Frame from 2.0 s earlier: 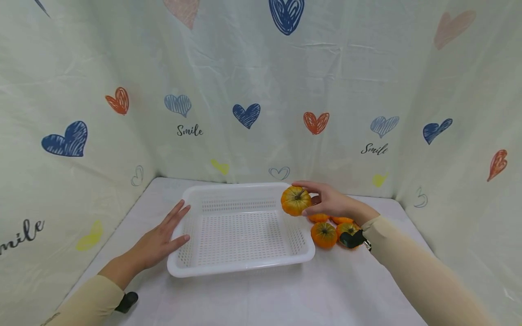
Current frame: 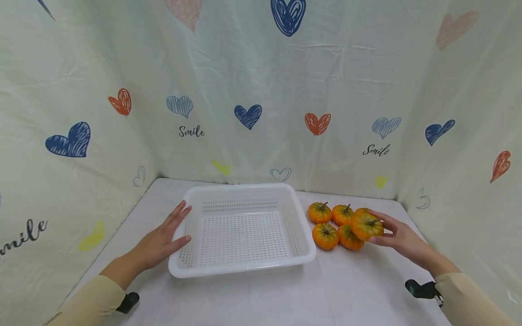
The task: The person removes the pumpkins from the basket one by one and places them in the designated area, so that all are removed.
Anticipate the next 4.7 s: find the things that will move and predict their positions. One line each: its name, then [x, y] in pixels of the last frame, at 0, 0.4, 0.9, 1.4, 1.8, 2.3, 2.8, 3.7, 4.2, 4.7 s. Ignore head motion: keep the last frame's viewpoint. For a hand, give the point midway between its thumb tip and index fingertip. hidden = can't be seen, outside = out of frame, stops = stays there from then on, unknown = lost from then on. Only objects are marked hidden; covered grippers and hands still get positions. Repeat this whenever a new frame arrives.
small orange pumpkin: [367, 226] [376, 231] [382, 237] [382, 241] [380, 243] stops
right hand: [370, 226] [379, 231] [384, 238] stops

